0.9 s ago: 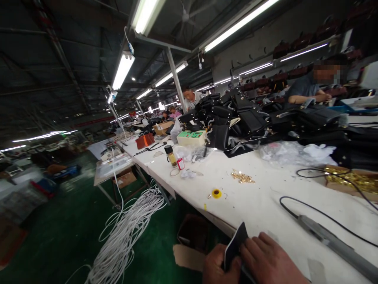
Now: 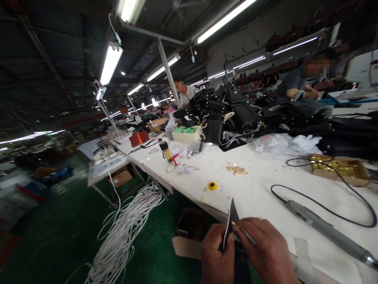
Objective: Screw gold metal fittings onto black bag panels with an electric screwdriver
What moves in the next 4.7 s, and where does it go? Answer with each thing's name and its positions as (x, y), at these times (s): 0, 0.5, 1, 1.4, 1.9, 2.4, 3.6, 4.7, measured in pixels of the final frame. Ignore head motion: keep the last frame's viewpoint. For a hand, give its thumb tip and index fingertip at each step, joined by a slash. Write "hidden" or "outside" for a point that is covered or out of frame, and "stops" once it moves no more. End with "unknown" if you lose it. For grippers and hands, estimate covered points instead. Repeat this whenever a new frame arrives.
black and beige bag panel: (231, 229) (231, 229) (265, 260) (270, 251) (272, 260) (287, 272) (286, 267) (277, 261)
left hand: (230, 235)/(236, 232) (236, 243)/(232, 224) (254, 240)/(256, 225) (263, 224)/(252, 204) (271, 229)/(269, 224) (284, 227)/(281, 221) (283, 228)/(280, 211) (282, 227)/(285, 225)
right hand: (240, 228)/(236, 230) (229, 248)/(232, 225) (262, 223)/(262, 235) (273, 221)/(269, 231) (278, 230)/(287, 250) (288, 227)/(297, 241) (292, 232)/(297, 240) (367, 230)/(366, 232)

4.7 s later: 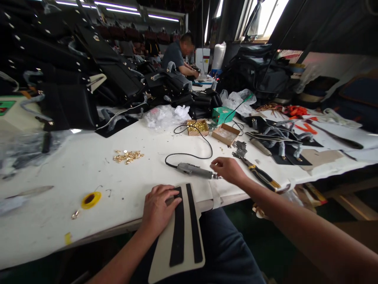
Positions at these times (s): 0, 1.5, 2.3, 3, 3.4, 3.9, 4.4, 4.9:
black and beige bag panel: (178, 231) (180, 232) (179, 235) (179, 236) (182, 234) (185, 233) (187, 236) (189, 238)

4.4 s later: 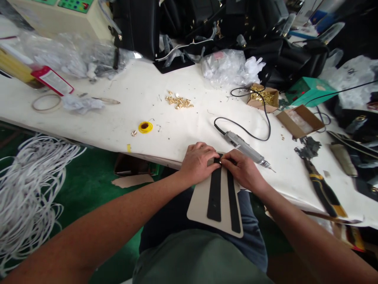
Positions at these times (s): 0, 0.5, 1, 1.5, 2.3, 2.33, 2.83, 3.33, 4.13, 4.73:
grey electric screwdriver: (246, 149) (246, 149) (246, 149) (244, 146) (271, 140) (269, 140) (265, 141) (261, 146) (251, 140) (246, 136)
right hand: (222, 160)/(221, 164) (220, 161)/(220, 163) (219, 160)/(222, 162) (241, 152)/(246, 145) (240, 137)/(247, 147) (238, 138)/(246, 147) (231, 142)/(238, 155) (232, 146)/(230, 153) (225, 143)/(228, 148) (223, 142)/(229, 149)

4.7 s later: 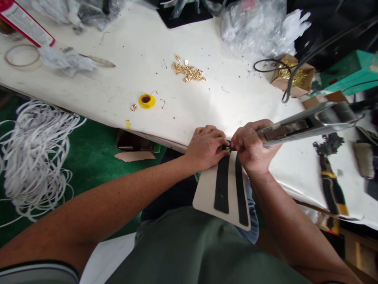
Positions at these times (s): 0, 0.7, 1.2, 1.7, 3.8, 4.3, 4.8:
black and beige bag panel: (223, 186) (222, 175) (222, 189) (200, 194) hidden (210, 197) (233, 196)
grey electric screwdriver: (297, 128) (251, 115) (257, 142) (262, 144) stops
small gold metal fitting: (133, 106) (133, 106) (133, 106) (133, 106) (138, 121) (224, 176) (230, 178)
left hand: (229, 154)/(227, 147) (227, 153)/(229, 139) (224, 164)/(226, 151) (170, 178)/(170, 165) unknown
right hand: (244, 129)/(248, 139) (253, 126)/(259, 117) (268, 157)/(269, 147) (230, 202)/(225, 182) (114, 136)/(119, 140) (241, 202)/(238, 200) (253, 205)/(253, 211)

